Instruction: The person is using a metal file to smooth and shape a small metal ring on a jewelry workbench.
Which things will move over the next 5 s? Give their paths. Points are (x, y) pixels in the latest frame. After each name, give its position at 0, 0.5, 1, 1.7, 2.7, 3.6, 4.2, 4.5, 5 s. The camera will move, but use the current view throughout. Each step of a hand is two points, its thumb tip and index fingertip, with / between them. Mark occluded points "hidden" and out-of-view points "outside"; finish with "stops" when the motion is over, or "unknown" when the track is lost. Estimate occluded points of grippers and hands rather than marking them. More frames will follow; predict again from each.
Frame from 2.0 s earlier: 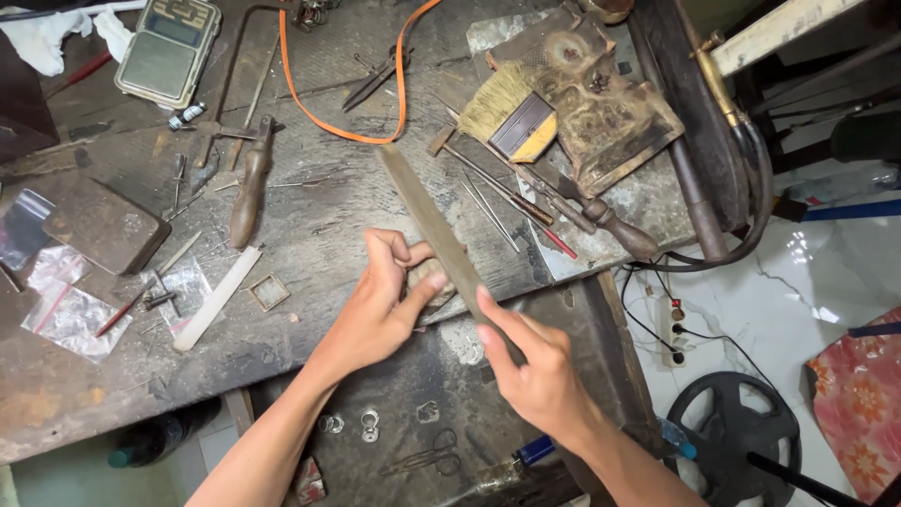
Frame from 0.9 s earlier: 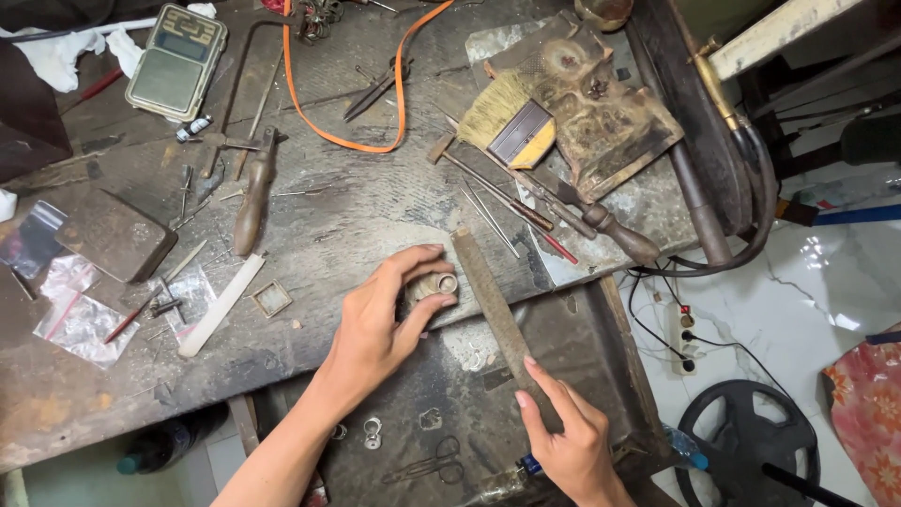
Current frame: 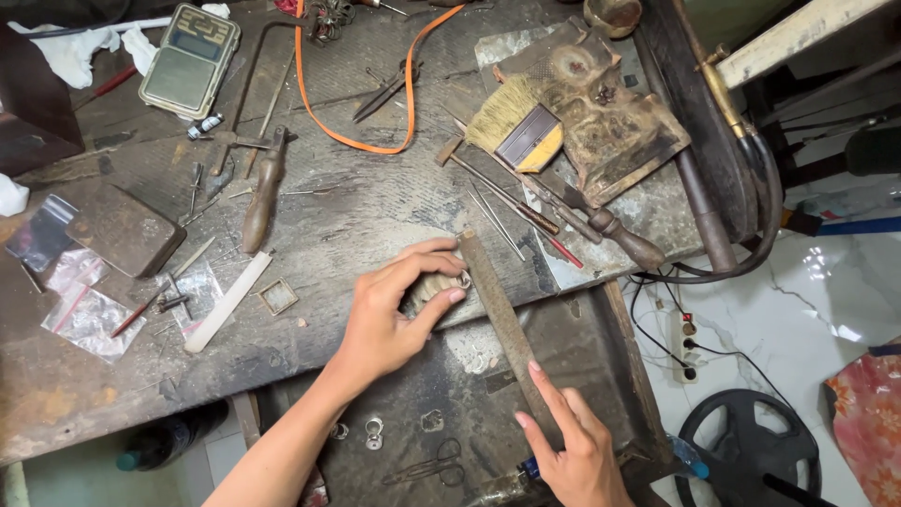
long flat metal file: (508, 332) (508, 358) (511, 364) (498, 325) (489, 345) (436, 223) (473, 248) (507, 365) (455, 258)
left hand: (461, 290)/(456, 276) (454, 284)/(441, 260) (452, 284)/(427, 263) (444, 279)/(414, 260) (443, 283)/(414, 272) (442, 280)/(410, 273) (445, 284)/(403, 279) (444, 282)/(406, 286) (443, 283)/(407, 287)
right hand: (522, 418)/(533, 366) (538, 449)/(535, 416) (549, 453)/(541, 421) (532, 417)/(531, 380) (508, 435)/(506, 405) (467, 327)/(466, 285) (501, 353)/(509, 314) (532, 450)/(531, 417) (488, 356)/(490, 311)

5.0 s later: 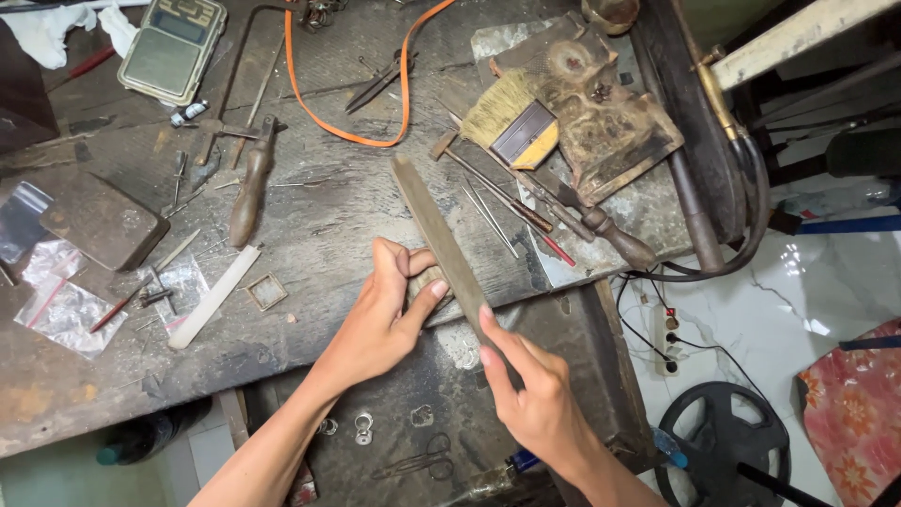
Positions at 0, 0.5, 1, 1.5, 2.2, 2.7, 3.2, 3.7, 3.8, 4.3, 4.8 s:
long flat metal file: (450, 256) (448, 232) (492, 354) (509, 346) (492, 344) (429, 223) (508, 322) (454, 270) (428, 227) (500, 315) (450, 266)
left hand: (438, 282)/(401, 285) (441, 286)/(401, 285) (434, 281)/(397, 284) (449, 286)/(456, 279) (443, 287)/(413, 269) (441, 286)/(409, 273) (442, 286)/(406, 275) stops
right hand: (483, 355)/(485, 310) (477, 332)/(484, 289) (521, 441)/(515, 403) (531, 431)/(532, 396) (517, 434)/(516, 399) (466, 326)/(470, 282) (531, 419)/(536, 381) (484, 363)/(490, 320) (467, 328)/(471, 283) (526, 419)/(532, 378) (482, 361)/(486, 321)

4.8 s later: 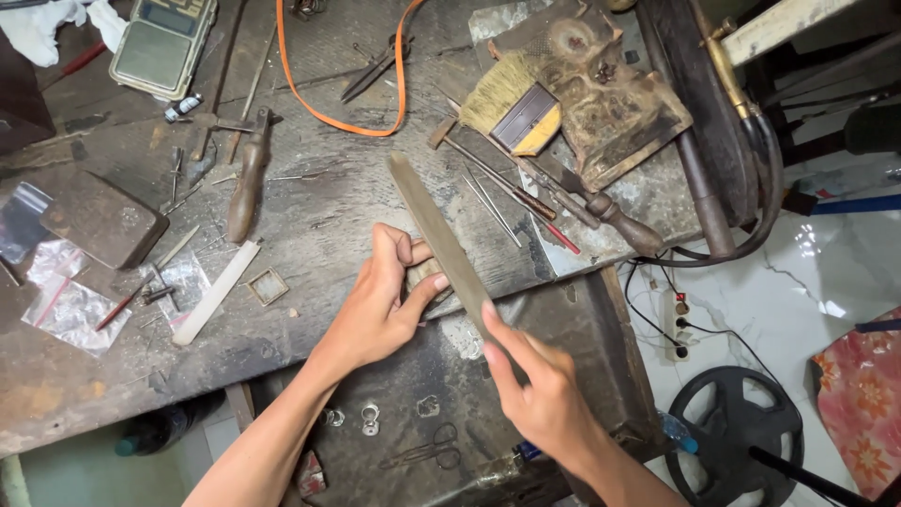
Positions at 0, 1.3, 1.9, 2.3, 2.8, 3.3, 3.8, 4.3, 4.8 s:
long flat metal file: (450, 255) (422, 198) (495, 333) (416, 193) (510, 355) (422, 202) (500, 356) (429, 211) (505, 352)
right hand: (485, 352)/(488, 310) (456, 293)/(450, 261) (519, 422)/(523, 380) (457, 297)/(458, 252) (538, 444)/(540, 407) (454, 308)/(457, 265) (528, 444)/(529, 407) (469, 304)/(462, 270) (531, 440)/(531, 402)

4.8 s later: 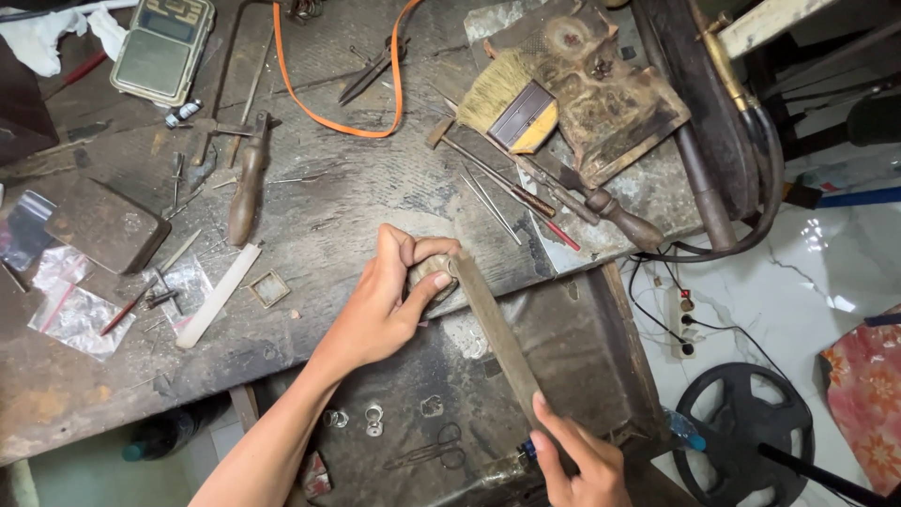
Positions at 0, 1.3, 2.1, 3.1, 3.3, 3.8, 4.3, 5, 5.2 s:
long flat metal file: (508, 349) (507, 338) (448, 239) (488, 316) (452, 245) (424, 200) (500, 355) (424, 189) (470, 237)
left hand: (444, 271)/(406, 271) (443, 271)/(436, 247) (446, 278)/(415, 255) (444, 271)/(404, 268) (442, 272)/(405, 270) (442, 276)/(409, 269) (443, 270)/(407, 268) (446, 276)/(414, 272) (443, 270)/(405, 270)
right hand: (536, 436)/(534, 399) (537, 427)/(538, 392) (485, 337)/(489, 295) (516, 404)/(520, 363) (487, 344)/(492, 302) (470, 295)/(462, 263) (525, 439)/(527, 404) (465, 293)/(460, 254) (502, 349)/(509, 311)

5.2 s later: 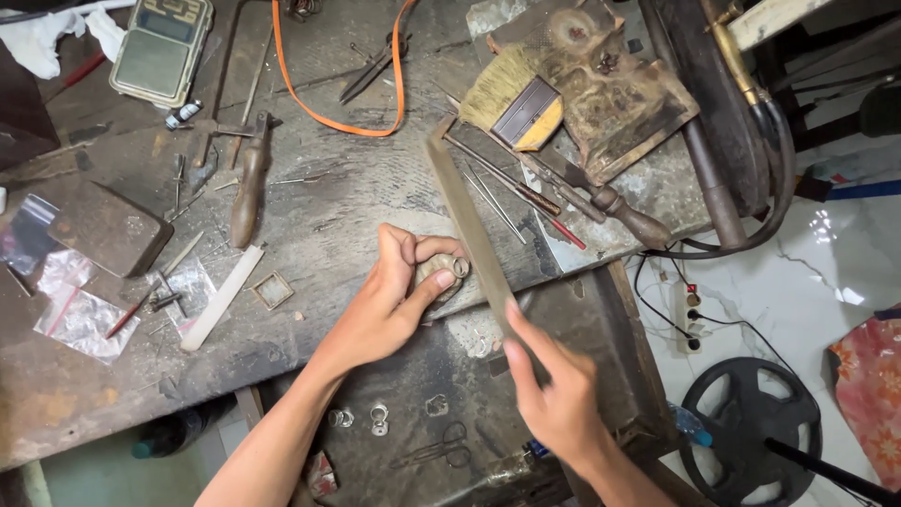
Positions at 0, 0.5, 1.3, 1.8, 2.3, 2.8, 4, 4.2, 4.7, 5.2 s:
long flat metal file: (473, 235) (484, 301) (504, 276) (524, 301) (522, 300) (518, 318) (436, 214) (435, 211) (505, 351) (478, 295)
left hand: (446, 270)/(407, 271) (445, 271)/(408, 269) (442, 269)/(418, 268) (456, 279)/(448, 275) (467, 283)/(460, 264) (459, 278)/(464, 243) (449, 277)/(426, 233) (446, 273)/(421, 237) (446, 271)/(419, 247) (444, 275)/(415, 254)
right hand: (507, 349)/(513, 310) (516, 391)/(520, 350) (532, 367)/(538, 328) (539, 379)/(548, 345) (535, 395)/(549, 346) (550, 416)/(548, 377) (477, 320)/(476, 278) (477, 318)/(475, 273) (535, 440)/(535, 404) (513, 391)/(516, 348)

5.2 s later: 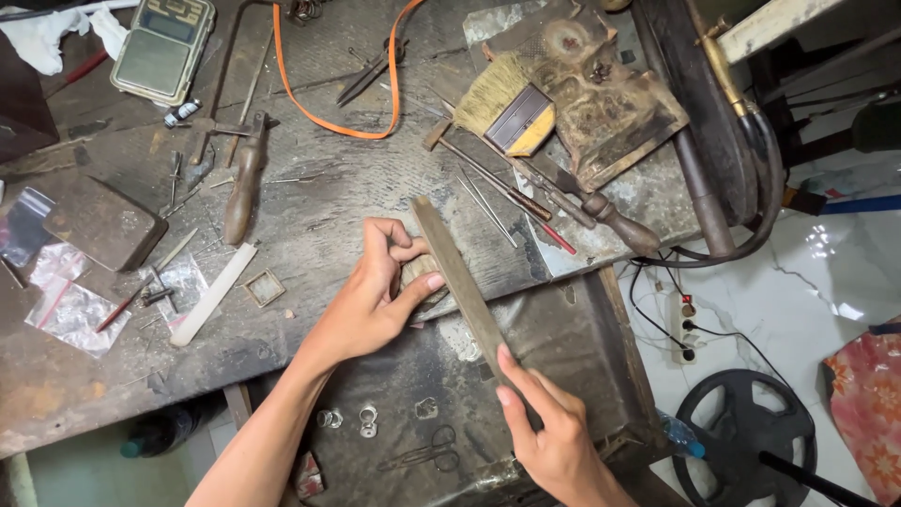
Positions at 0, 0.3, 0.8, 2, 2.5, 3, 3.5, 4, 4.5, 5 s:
long flat metal file: (469, 297) (423, 218) (489, 294) (495, 310) (450, 269) (493, 271) (513, 307) (517, 312) (514, 326) (514, 326)
small silver ring: hidden hidden (448, 269) (450, 269) (439, 265) (428, 261) (401, 288) (383, 309) (366, 329) (366, 329)
left hand: (435, 276)/(407, 254) (437, 276)/(407, 257) (436, 274)/(403, 260) (436, 272)/(400, 263) (431, 272)/(399, 267) (432, 267)/(419, 262) (417, 290)/(398, 272) (408, 336)/(391, 306) (489, 450)/(503, 456) (695, 447)/(703, 383)
right hand: (501, 393)/(504, 351) (466, 322)/(469, 276) (517, 396)/(524, 354) (523, 413)/(530, 368) (490, 368)/(490, 321) (521, 366)/(524, 323) (532, 384)/(538, 350) (532, 387)/(540, 352) (437, 504)/(421, 417) (538, 376)/(432, 365)

